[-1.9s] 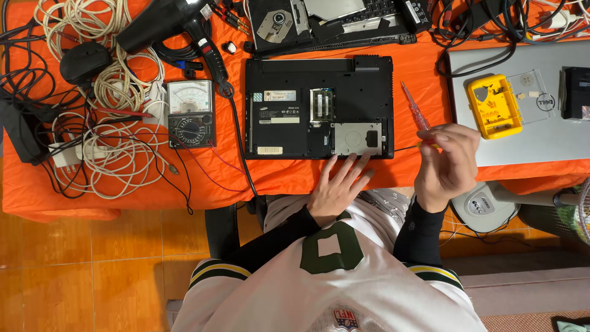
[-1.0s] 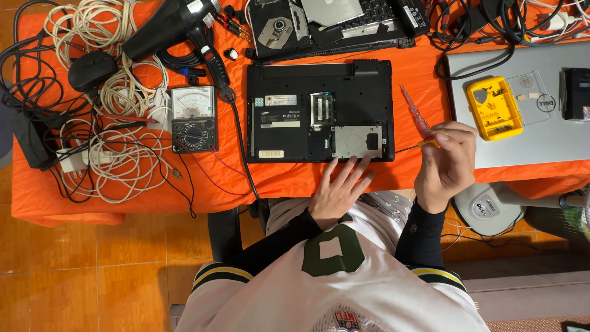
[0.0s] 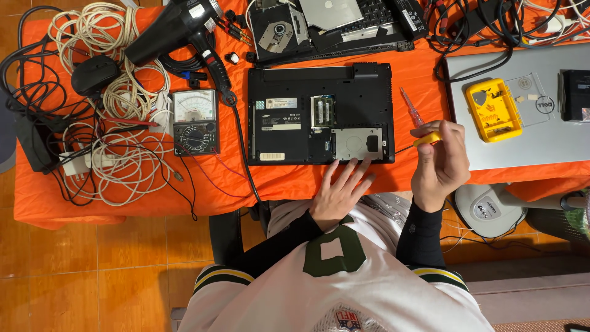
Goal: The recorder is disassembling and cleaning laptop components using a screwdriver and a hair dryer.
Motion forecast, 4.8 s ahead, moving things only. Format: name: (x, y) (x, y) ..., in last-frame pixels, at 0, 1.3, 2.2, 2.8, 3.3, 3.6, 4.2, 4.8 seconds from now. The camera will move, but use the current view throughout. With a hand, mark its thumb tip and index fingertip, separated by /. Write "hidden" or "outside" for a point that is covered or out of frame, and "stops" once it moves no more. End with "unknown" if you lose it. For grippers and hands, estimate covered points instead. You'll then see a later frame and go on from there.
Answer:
yellow-handled screwdriver: (422, 141) (421, 152) (490, 137) (537, 146) (589, 139) outside (584, 164) (570, 154)
left hand: (361, 187)/(368, 174) (361, 187)/(368, 172) (307, 162)/(289, 141) (294, 178)/(255, 146) (298, 184)/(251, 140) (297, 189)/(252, 143) (301, 192)/(254, 145) (306, 189)/(263, 144)
right hand: (419, 141)/(440, 123) (412, 151)/(430, 136) (519, 139)/(522, 128) (570, 151)/(556, 145) outside outside outside outside

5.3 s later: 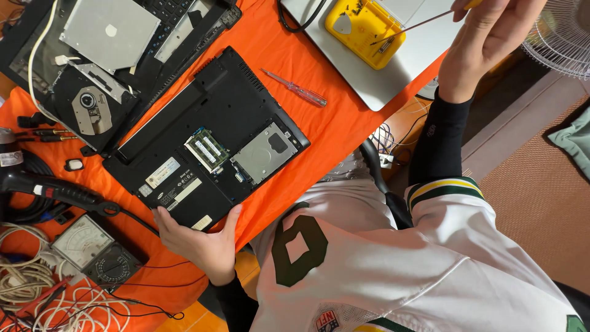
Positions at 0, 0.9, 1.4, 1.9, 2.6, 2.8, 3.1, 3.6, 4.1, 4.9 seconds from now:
yellow-handled screwdriver: (444, 14) (422, 11) (361, 21) (317, 28) (309, 81) (305, 89) (300, 113) (308, 116) (306, 117) (303, 122)
left hand: (240, 204)/(159, 207) (239, 197)/(160, 199) (246, 186)/(183, 178) (238, 184)/(185, 180) (234, 182)/(190, 179) (233, 183)/(189, 178) (234, 183)/(190, 179) (234, 181)/(191, 178) stops
right hand: (493, 1)/outside outside unknown

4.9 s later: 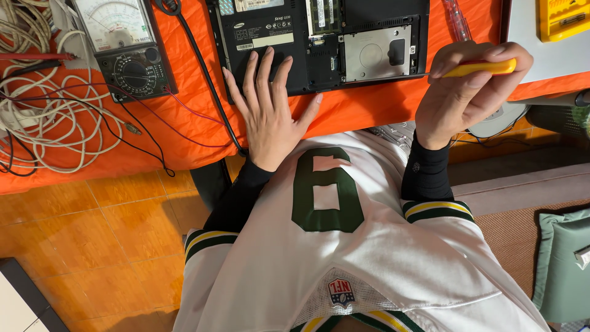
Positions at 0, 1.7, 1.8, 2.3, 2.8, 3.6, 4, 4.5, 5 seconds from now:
yellow-handled screwdriver: (452, 72) (446, 74) (446, 74) (452, 64) (461, 43) (459, 39) (465, 62) (454, 68) (453, 67)
right hand: (482, 74)/(488, 56) (478, 78)/(483, 60) (477, 80)/(481, 61) (485, 59)/(486, 48) (501, 33)/(493, 23) (500, 27)/(487, 20) (502, 57)/(502, 44) (484, 69)/(488, 52) (481, 68)/(486, 50)

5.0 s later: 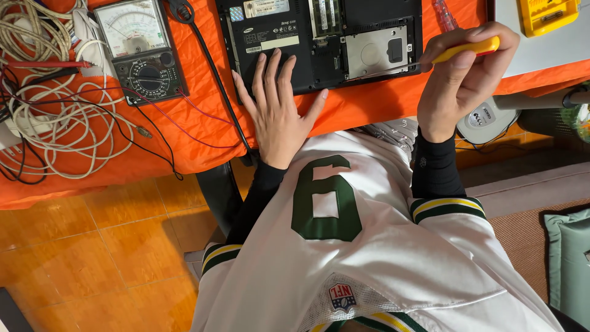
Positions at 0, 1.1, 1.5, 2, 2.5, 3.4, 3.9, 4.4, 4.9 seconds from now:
yellow-handled screwdriver: (442, 57) (378, 67) (380, 54) (377, 45) (387, 32) (396, 34) (398, 33) (398, 31) (405, 27)
left hand: (322, 90)/(289, 58) (343, 107)/(306, 69) (353, 116)/(308, 63) (325, 104)/(333, 68) (318, 103)/(330, 63) stops
right hand: (467, 54)/(470, 41) (370, 62)/(387, 50) (380, 50)/(390, 29) (381, 41)/(382, 17) (397, 24)/outside (400, 30)/outside (400, 28)/(411, 2) (400, 29)/outside (424, 19)/outside

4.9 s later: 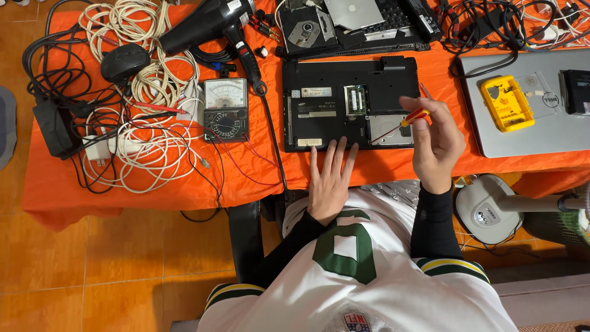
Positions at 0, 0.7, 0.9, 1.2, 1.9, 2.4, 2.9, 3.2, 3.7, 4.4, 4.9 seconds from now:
right hand: (416, 119)/(418, 102) (406, 121)/(413, 103) (411, 121)/(416, 100) (413, 120)/(417, 103) (408, 124)/(415, 108) (409, 122)/(416, 106) (411, 119)/(426, 102) (411, 116)/(418, 99) (408, 109)/(413, 96) (423, 112)/(421, 99) (420, 118)/(424, 102)

